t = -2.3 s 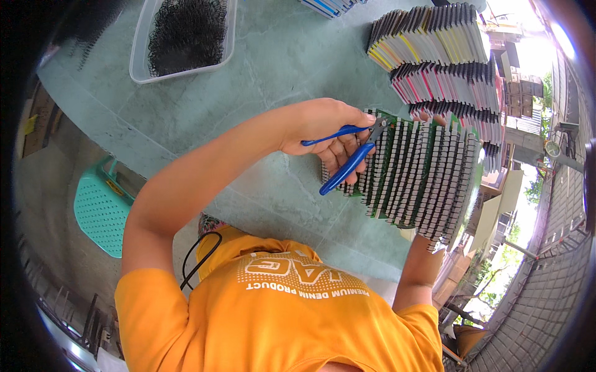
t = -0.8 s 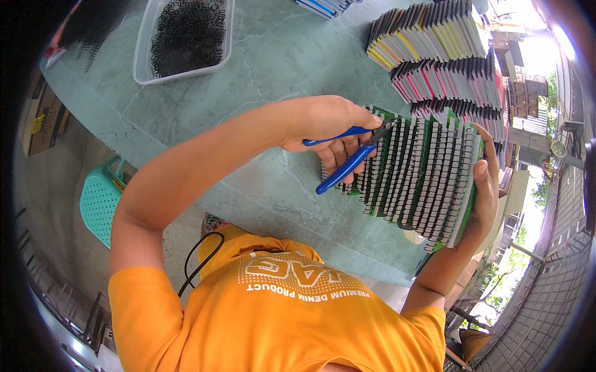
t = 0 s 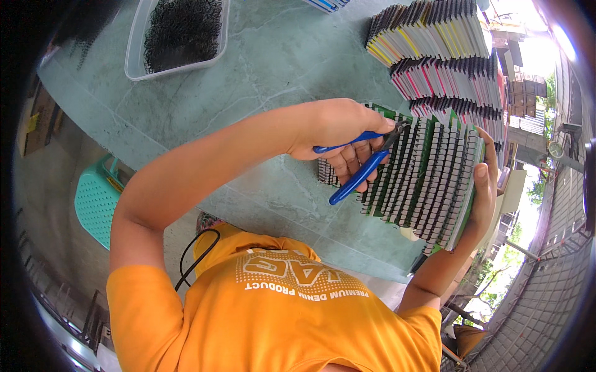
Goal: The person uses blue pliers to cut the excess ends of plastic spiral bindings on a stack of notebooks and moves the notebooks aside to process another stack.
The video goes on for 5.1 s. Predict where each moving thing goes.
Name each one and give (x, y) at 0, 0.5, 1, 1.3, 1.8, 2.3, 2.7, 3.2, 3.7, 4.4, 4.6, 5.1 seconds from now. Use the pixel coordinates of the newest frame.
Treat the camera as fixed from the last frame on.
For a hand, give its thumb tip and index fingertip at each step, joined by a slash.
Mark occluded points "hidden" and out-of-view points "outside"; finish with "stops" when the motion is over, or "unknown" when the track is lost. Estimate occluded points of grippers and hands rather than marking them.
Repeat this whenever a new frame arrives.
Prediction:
blue-handled pliers: (372, 151) (394, 137) (321, 153) (370, 150) (383, 147) (381, 142) (403, 133) (384, 139) (406, 121) (423, 134) (385, 145) (406, 151)
left hand: (392, 127)/(374, 165) (389, 148)/(364, 132) (388, 118)/(367, 143) (396, 121)/(385, 149) (392, 119)/(396, 153) (390, 117)/(398, 153) (397, 144)/(388, 141) (410, 118)/(389, 148) (404, 128)/(382, 118) (427, 143)/(395, 126) (422, 127)/(391, 143) (428, 126)/(410, 164)
right hand: (484, 162)/(469, 133) (487, 162)/(470, 130) (424, 142)/(442, 113) (427, 147)/(434, 122) (426, 148)/(430, 121) (425, 146)/(430, 121) (423, 146)/(427, 120) (501, 94)/(483, 86) (459, 95)/(443, 122) (457, 107)/(447, 122) (459, 121)/(447, 125) (461, 123)/(446, 125)

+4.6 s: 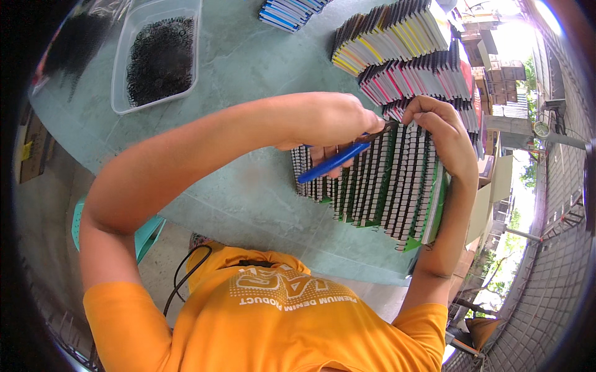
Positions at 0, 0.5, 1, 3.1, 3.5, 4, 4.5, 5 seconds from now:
blue-handled pliers: (348, 151) (368, 151) (361, 148) (409, 131) (375, 146) (295, 97) (259, 96) (259, 96)
stack of green spiral notebooks: (378, 180) (378, 180) (378, 180) (378, 180) (378, 180) (378, 180) (378, 180) (330, 124)
left hand: (381, 129)/(355, 149) (386, 127)/(374, 165) (384, 124)/(366, 161) (402, 125)/(371, 128) (397, 129)/(379, 146) (306, 105)/(289, 94) (353, 108)/(347, 112) (319, 105)/(318, 114)
right hand: (420, 117)/(411, 123) (423, 118)/(409, 123) (420, 115)/(408, 121) (417, 87)/(418, 87) (414, 86)/(416, 85) (472, 67)/(449, 65) (461, 242)/(428, 216) (290, 178)/(281, 173)

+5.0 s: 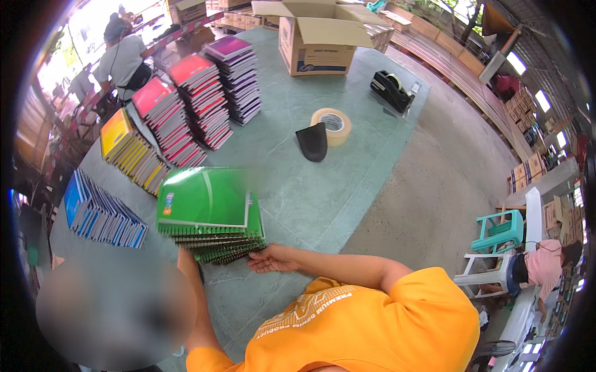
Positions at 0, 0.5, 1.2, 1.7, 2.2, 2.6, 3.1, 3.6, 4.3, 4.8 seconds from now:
blue-handled pliers: (185, 268) (185, 268) (185, 268) (185, 268) (185, 268) (185, 268) (185, 268) (188, 254) (205, 262) (204, 255)
stack of green spiral notebooks: (210, 214) (199, 198) (202, 191) (214, 194) (226, 184) (223, 187) (228, 210) stops
left hand: (199, 216)/(209, 212) (222, 245)/(224, 235) (192, 238)/(186, 228) (181, 201)/(152, 203) (204, 229)/(197, 231) (165, 200)/(135, 200) (195, 247)/(169, 246) (199, 259)/(181, 253) (220, 260)/(205, 254) (223, 253)/(208, 247)
right hand: (250, 253)/(248, 256) (225, 181)/(220, 202) (215, 165)/(210, 184) (190, 132)/(176, 159) (225, 157)/(215, 180) (184, 119)/(170, 140) (178, 165)/(154, 145) (183, 274)/(158, 256) (218, 225)/(216, 216) (217, 226)/(214, 217)

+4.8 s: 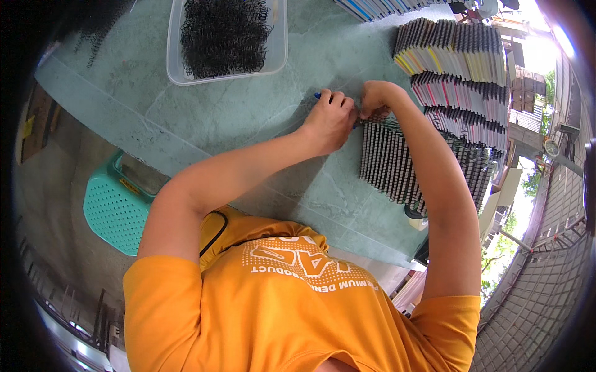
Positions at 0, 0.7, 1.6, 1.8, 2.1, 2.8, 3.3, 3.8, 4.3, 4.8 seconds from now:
blue-handled pliers: (343, 111) (344, 111) (350, 110) (347, 111) (354, 111) (356, 114) (360, 125) stops
left hand: (338, 130)/(344, 110) (339, 124)/(341, 114) (344, 122)/(347, 114) (342, 123)/(343, 118) (348, 120)/(351, 112) (347, 124)/(353, 112) (345, 129)/(347, 123) (349, 127)/(355, 120) (354, 126)/(360, 117) (348, 127)/(356, 116)
right hand: (361, 119)/(368, 113) (366, 118)/(368, 114) (371, 120)/(369, 117) (373, 120)/(370, 117) (373, 119)/(369, 116) (378, 121)/(373, 121) (381, 126)/(376, 124) (383, 126)/(378, 124) (388, 127)/(383, 125) (389, 125)/(385, 125)

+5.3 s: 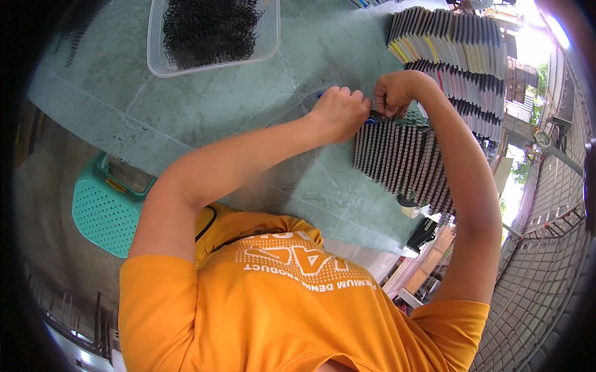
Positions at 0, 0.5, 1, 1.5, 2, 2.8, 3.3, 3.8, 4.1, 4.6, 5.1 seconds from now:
blue-handled pliers: (368, 115) (371, 119) (373, 119) (374, 124) (381, 123) (386, 123) (390, 119) (389, 120) (395, 126) (363, 128) (334, 122)
bunch of black spiral clippings: hidden hidden hidden (392, 102) (397, 102) (399, 99) (406, 100) (411, 100) (413, 102) (415, 93) hidden
left hand: (347, 119)/(354, 111) (348, 123)/(356, 115) (352, 124)/(365, 110) (352, 125)/(358, 118) (360, 124)/(366, 116) (369, 120)/(376, 111) (368, 121)/(379, 108) (368, 124)/(378, 112) (372, 127)/(385, 115) (360, 140)/(355, 128) (342, 134)/(328, 124)
right hand: (388, 116)/(382, 115) (391, 122)/(387, 118) (390, 114)/(386, 114) (395, 124)/(390, 118) (402, 122)/(395, 116) (399, 117)/(391, 112) (406, 120)/(403, 116) (414, 124)/(404, 116) (417, 128)/(408, 117) (419, 113)/(408, 103) (249, 2)/outside

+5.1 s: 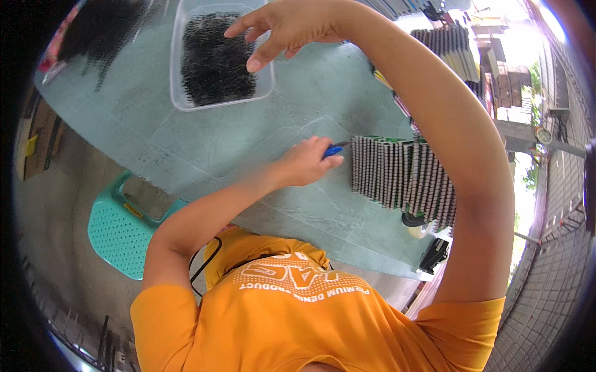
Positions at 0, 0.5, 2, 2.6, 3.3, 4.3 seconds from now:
blue-handled pliers: (332, 150) (367, 144) (387, 136) (397, 141) (403, 144) (412, 149)
bunch of black spiral clippings: hidden hidden (419, 118) (421, 122) (423, 122) (437, 117)
left hand: (339, 160)/(327, 153) (369, 155)/(359, 141) (372, 142)/(383, 124) (376, 147)/(387, 130) (381, 149)/(391, 134) (394, 151)/(404, 134)
right hand: (250, 52)/(246, 31) (417, 159)/(429, 143) (415, 128)/(415, 130) (419, 142)/(418, 138) (420, 140)/(418, 138) (439, 130)/(429, 128)

